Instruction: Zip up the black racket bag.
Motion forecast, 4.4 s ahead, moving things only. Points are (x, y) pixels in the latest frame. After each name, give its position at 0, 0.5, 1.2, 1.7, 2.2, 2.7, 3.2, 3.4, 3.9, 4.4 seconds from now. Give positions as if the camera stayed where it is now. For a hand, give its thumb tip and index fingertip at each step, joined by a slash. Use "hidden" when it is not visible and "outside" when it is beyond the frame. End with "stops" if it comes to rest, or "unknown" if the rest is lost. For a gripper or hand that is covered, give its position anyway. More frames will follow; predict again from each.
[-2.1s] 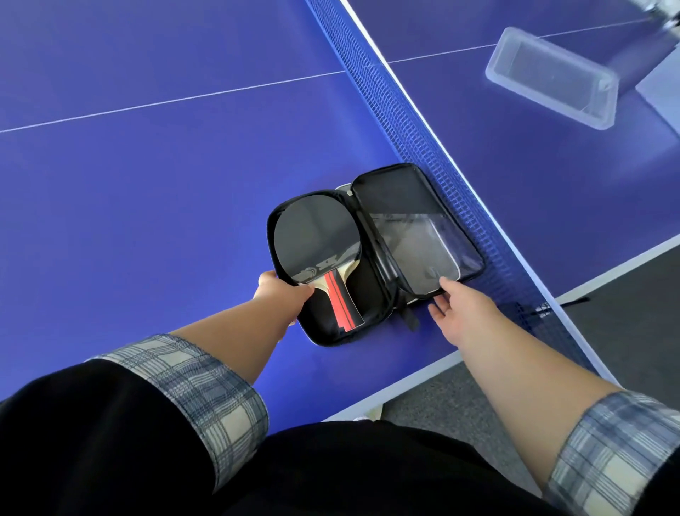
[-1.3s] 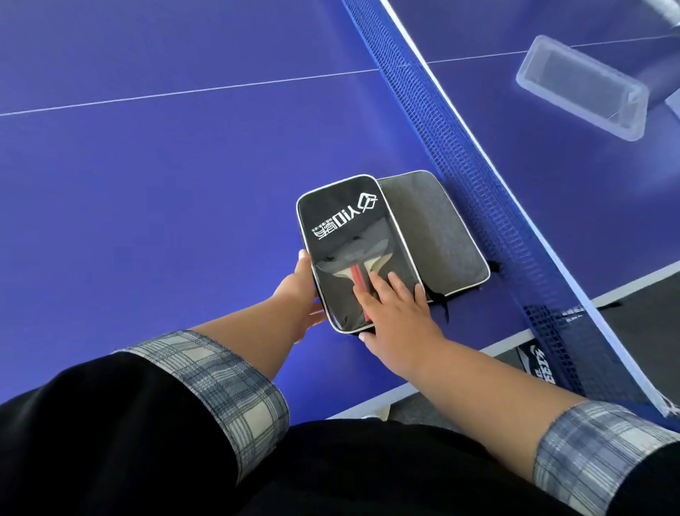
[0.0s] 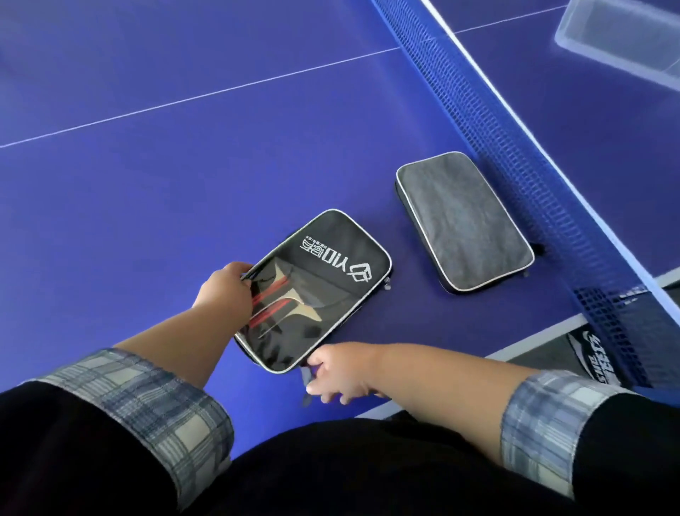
black racket bag with clear window: (312, 289) (291, 268) (290, 271) (292, 270) (301, 245) (303, 249) (295, 251) (296, 253) (301, 256) (289, 267)
left hand: (243, 281)/(255, 272) (381, 288)/(381, 252) (354, 292)/(364, 267) (340, 330)/(342, 309) (356, 309)/(362, 266) (346, 312)/(352, 299) (333, 315)/(342, 307) (338, 318)/(335, 306) (340, 333)/(336, 328) (353, 285)/(328, 264)
right hand: (304, 391)/(307, 379) (379, 296)/(390, 292) (409, 257)/(396, 254) (381, 234)/(387, 239) (384, 287)/(391, 293) (384, 260)/(391, 266) (364, 250)/(372, 251) (365, 263)/(366, 267) (363, 230)/(364, 236) (377, 244)/(385, 250)

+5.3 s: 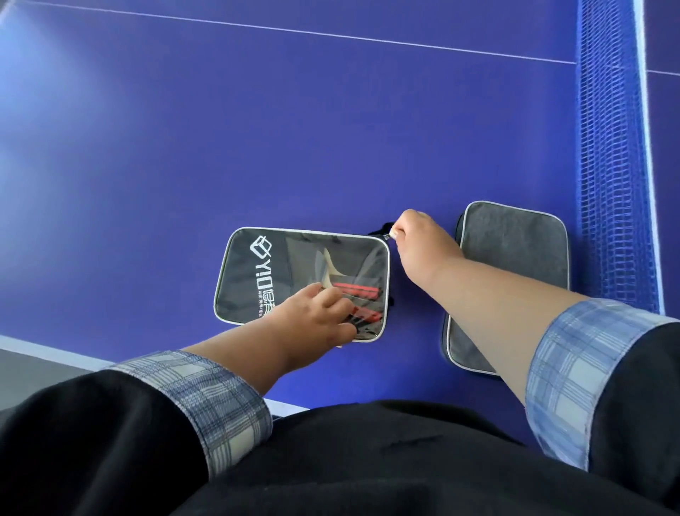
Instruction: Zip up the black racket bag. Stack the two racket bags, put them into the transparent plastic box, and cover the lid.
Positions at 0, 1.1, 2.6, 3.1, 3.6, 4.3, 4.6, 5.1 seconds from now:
black racket bag with clear window: (303, 280) (316, 260) (490, 295) outside hidden hidden hidden hidden
gray racket bag: (513, 261) (513, 261) (440, 339) outside hidden hidden hidden hidden
left hand: (328, 328)/(332, 333) (249, 211)/(252, 202) (462, 219)/(451, 234) outside unknown
right hand: (407, 233)/(402, 239) (388, 305)/(402, 290) (543, 378)/(542, 380) outside unknown

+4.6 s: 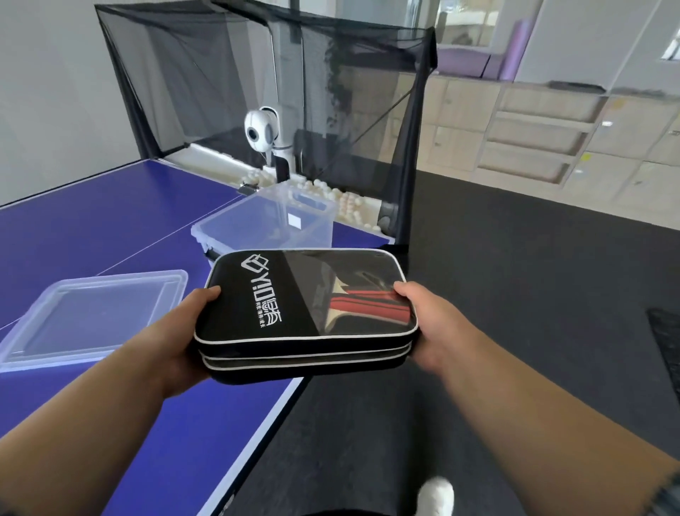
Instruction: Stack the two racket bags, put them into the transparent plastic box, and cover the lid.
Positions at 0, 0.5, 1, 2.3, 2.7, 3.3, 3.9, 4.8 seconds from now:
black racket bag with clear window: (306, 296) (304, 189) (269, 197) (262, 237) stops
gray racket bag: (306, 369) (337, 199) (291, 194) (262, 192) stops
transparent plastic lid: (93, 316) (93, 316) (93, 316) (93, 316) (93, 316) (110, 317) (105, 331) (171, 159)
left hand: (224, 291)/(244, 304) (249, 202)/(260, 210) (232, 214)/(236, 219) (175, 270)/(166, 275) unknown
right hand: (391, 284)/(379, 292) (346, 169)/(343, 174) (297, 178)/(296, 181) (248, 215)/(244, 205) (207, 244)/(188, 237) (192, 284)/(192, 282) (175, 277)/(170, 277) (282, 129)/(272, 122)

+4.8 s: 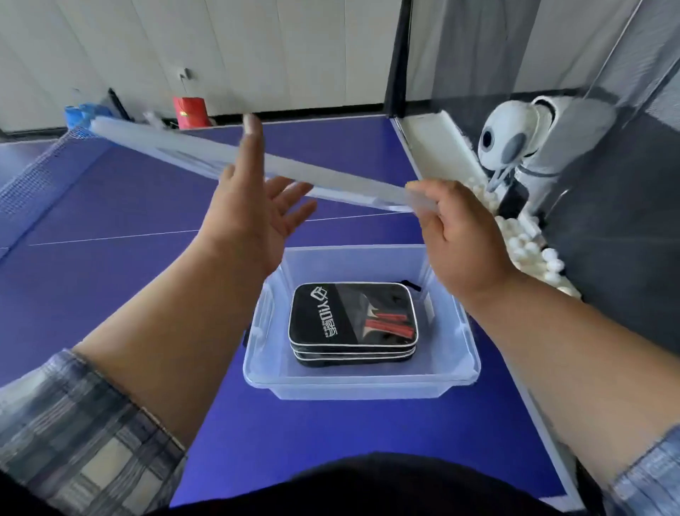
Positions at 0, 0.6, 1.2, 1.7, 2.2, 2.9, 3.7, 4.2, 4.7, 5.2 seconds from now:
transparent plastic lid: (271, 167) (366, 297) (369, 315) (365, 308) (359, 307) (355, 313) (354, 308) (361, 312) (376, 311) (386, 314)
transparent plastic box with black latches: (359, 323) (359, 323) (359, 323) (351, 320) (350, 319) (352, 323) (365, 320) (371, 323) (382, 323) (388, 326)
left hand: (256, 131)/(268, 156) (375, 338)/(372, 336) (434, 344)/(430, 360) (473, 328)/(449, 284) (468, 332)/(440, 280) (443, 326)/(421, 277) (261, 314)/(253, 310) (271, 317)/(254, 302) (285, 317)/(273, 306) (293, 310)/(278, 300)
right hand: (424, 207)/(413, 184) (483, 359)/(460, 344) (482, 350)/(460, 331) (463, 287)/(456, 308) (452, 305)/(468, 280) (430, 305)/(454, 281) (264, 334)/(270, 300) (286, 321)/(289, 284) (306, 317)/(304, 286) (313, 322)/(310, 289)

